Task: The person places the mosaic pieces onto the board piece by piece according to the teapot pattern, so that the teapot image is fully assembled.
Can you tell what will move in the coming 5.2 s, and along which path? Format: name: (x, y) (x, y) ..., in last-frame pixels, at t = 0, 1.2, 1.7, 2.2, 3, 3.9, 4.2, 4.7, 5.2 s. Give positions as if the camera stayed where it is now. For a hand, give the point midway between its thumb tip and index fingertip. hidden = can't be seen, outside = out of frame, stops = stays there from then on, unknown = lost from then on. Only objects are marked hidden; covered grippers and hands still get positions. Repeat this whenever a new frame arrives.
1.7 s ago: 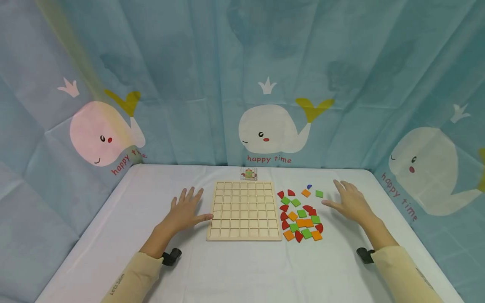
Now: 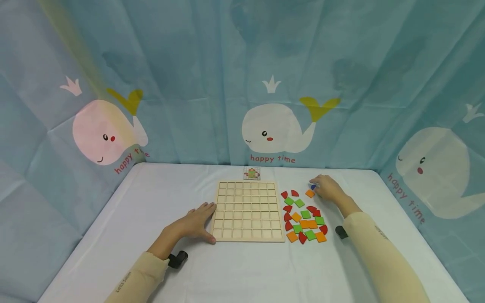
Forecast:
blue semicircle mosaic piece: (313, 187) (308, 184) (293, 180) (273, 178) (249, 183) stops
right hand: (310, 187) (305, 186) (290, 182) (270, 180) (243, 186) stops

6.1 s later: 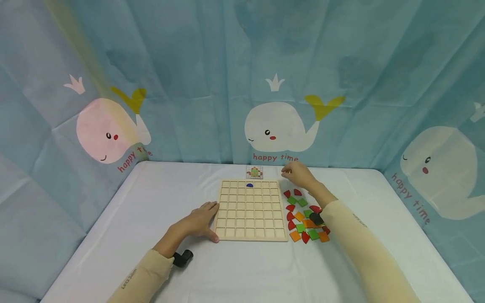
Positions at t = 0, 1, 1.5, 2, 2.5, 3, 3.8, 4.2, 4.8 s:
red quarter-circle mosaic piece: (297, 193) (297, 193) (296, 189) (296, 189) (296, 189) (290, 186) (275, 182) (268, 182) (256, 182)
right hand: (278, 174) (296, 189) (290, 192) (291, 193) (291, 191) (285, 188) (270, 185) (262, 185) (250, 185)

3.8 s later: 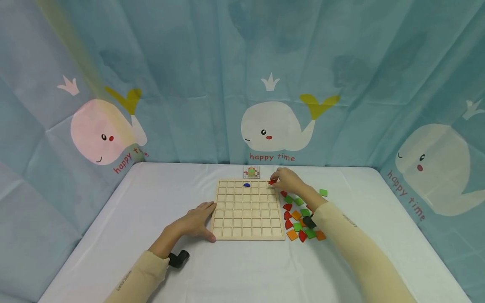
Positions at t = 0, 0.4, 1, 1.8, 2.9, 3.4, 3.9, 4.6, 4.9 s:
red quarter-circle mosaic piece: (272, 182) (264, 182) (253, 182) (241, 185) (238, 190) stops
right hand: (266, 185) (259, 184) (247, 185) (235, 188) (233, 192) (233, 192) (247, 182) (273, 180) (286, 182)

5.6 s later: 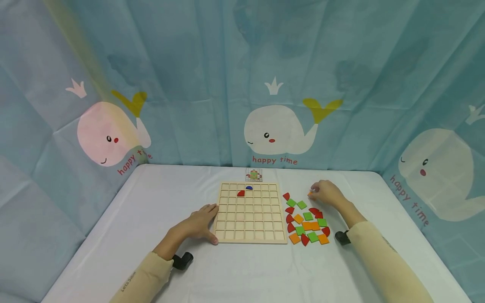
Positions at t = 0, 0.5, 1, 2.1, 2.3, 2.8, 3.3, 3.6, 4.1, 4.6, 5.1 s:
orange square mosaic piece: (312, 194) (312, 194) (311, 194) (291, 188) (282, 186) (265, 186) (251, 191) stops
right hand: (307, 195) (309, 198) (308, 198) (286, 190) (277, 189) (259, 188) (245, 193) (243, 194) (243, 193) (245, 189) (260, 177)

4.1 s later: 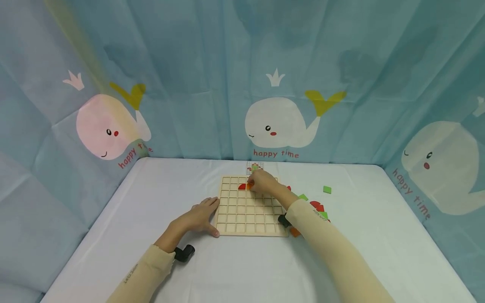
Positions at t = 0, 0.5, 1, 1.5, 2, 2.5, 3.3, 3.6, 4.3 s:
red quarter-circle mosaic piece: (289, 188) (289, 188) (289, 188) (289, 188) (289, 188) (288, 190) (288, 187) (283, 184) (263, 182)
right hand: (244, 187) (246, 183) (261, 171) (275, 172) (282, 185) (282, 192) (281, 190) (276, 186) (256, 186)

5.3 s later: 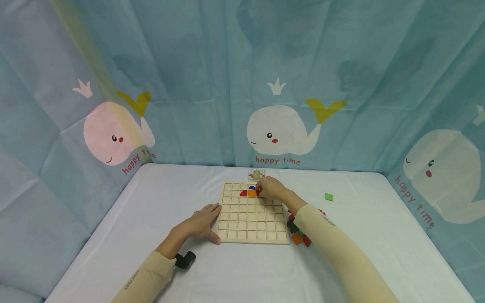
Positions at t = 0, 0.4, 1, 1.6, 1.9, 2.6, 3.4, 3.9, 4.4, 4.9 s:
green square mosaic piece: (329, 197) (329, 197) (329, 197) (329, 197) (329, 197) (329, 195) (318, 193) (303, 190) (284, 187) (264, 190)
right hand: (253, 194) (255, 192) (281, 183) (311, 188) (323, 195) (326, 199) (314, 195) (298, 192) (279, 190) (258, 193)

